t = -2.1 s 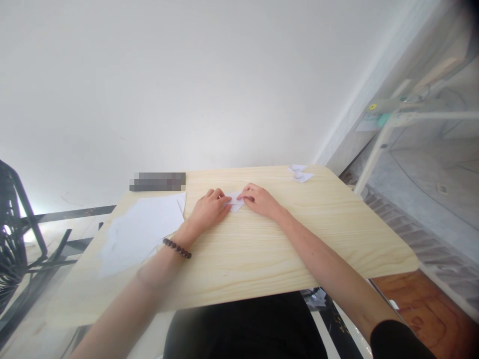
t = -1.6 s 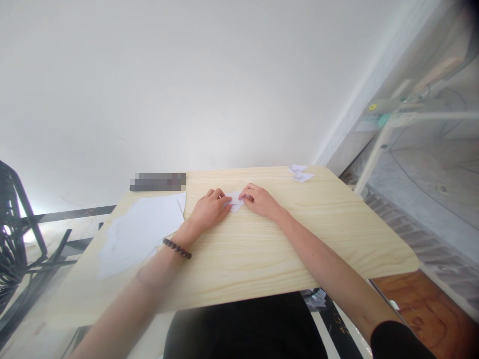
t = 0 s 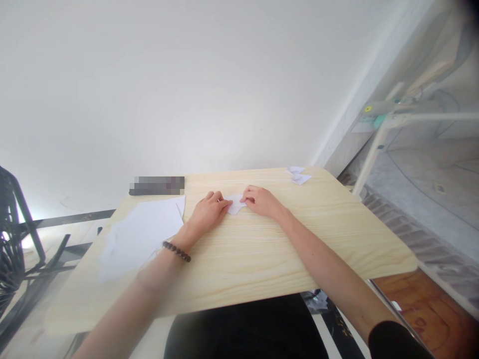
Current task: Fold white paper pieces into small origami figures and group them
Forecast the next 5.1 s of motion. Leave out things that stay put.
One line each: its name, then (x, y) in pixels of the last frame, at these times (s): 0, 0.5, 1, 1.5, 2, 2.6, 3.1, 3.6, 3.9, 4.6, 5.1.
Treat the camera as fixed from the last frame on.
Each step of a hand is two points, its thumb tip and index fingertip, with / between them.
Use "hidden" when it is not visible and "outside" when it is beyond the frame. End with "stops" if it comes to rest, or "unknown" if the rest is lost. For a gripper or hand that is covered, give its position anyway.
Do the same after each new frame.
left hand: (229, 207)/(233, 203) (224, 205)/(225, 195) (225, 204)/(222, 194) (222, 202)/(223, 200) (228, 201)/(224, 193) (230, 204)/(230, 203) (232, 205)/(232, 202) (231, 205)/(231, 203) (230, 203)/(229, 200) (229, 203)/(227, 198) (228, 201)/(226, 196)
right hand: (248, 200)/(241, 203) (238, 206)/(237, 197) (238, 204)/(238, 193) (240, 203)/(237, 190) (238, 201)/(240, 193) (236, 204)/(240, 207) (236, 204)/(237, 205) (236, 206)/(239, 208) (237, 204)/(241, 206) (237, 202)/(240, 205) (239, 198)/(238, 200)

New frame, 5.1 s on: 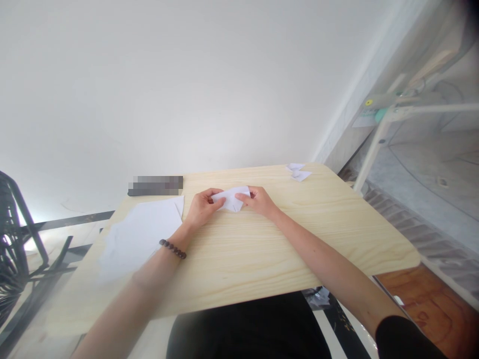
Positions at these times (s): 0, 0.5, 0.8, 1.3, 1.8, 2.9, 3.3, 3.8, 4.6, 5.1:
left hand: (227, 199)/(225, 195) (224, 198)/(225, 191) (225, 199)/(224, 188) (222, 196)/(221, 189) (227, 198)/(226, 195) (219, 192)/(222, 194) (218, 190)/(222, 196) (215, 189)/(222, 195) (224, 197)/(223, 195) (221, 203)/(225, 199)
right hand: (238, 197)/(238, 199) (241, 190)/(242, 196) (243, 188)/(247, 196) (245, 187)/(248, 196) (238, 198)/(237, 202) (242, 205)/(239, 210) (240, 203)/(239, 209) (244, 203)/(240, 208) (243, 193)/(243, 194) (246, 197)/(241, 196)

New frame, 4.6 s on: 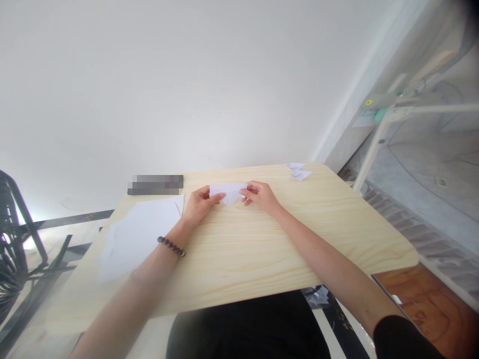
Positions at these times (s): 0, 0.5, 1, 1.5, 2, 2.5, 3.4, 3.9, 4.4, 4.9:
left hand: (224, 196)/(223, 194) (221, 202)/(224, 198) (222, 200)/(225, 200) (223, 200)/(225, 199) (223, 201)/(224, 201) (223, 201)/(224, 201) (222, 203)/(235, 203) stops

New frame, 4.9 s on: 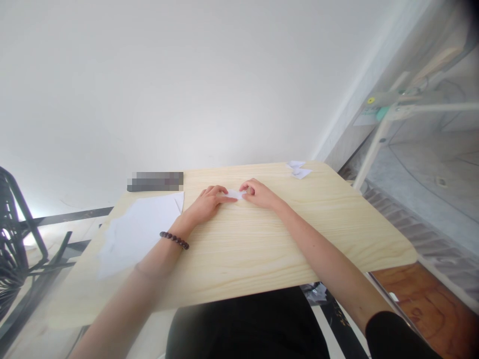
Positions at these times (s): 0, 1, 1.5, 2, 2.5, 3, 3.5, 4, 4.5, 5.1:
left hand: (219, 202)/(236, 201) (222, 202)/(235, 201) (227, 200)/(232, 197) (227, 201)/(230, 199) (225, 198)/(227, 197) (222, 196)/(221, 196) (222, 194)/(215, 193) (225, 198)/(226, 198) (219, 194)/(224, 193) (219, 196)/(217, 196)
right hand: (246, 196)/(241, 191) (251, 195)/(243, 195) (240, 202)/(236, 198) (234, 200)/(231, 200) (236, 196)/(235, 197) (245, 190)/(243, 191) (245, 191)/(243, 192) (238, 197)/(233, 199) (244, 190)/(240, 192) (244, 192)/(245, 194)

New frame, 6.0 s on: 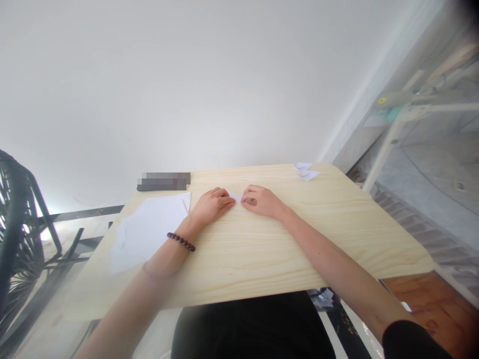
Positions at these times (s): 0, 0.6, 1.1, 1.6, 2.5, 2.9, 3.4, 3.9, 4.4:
left hand: (233, 204)/(236, 203) (228, 201)/(229, 187) (228, 201)/(230, 191) (229, 198)/(231, 196) (229, 197)/(230, 189) (232, 200)/(233, 199) (228, 198)/(227, 198) (232, 196)/(232, 194) (232, 198)/(234, 198)

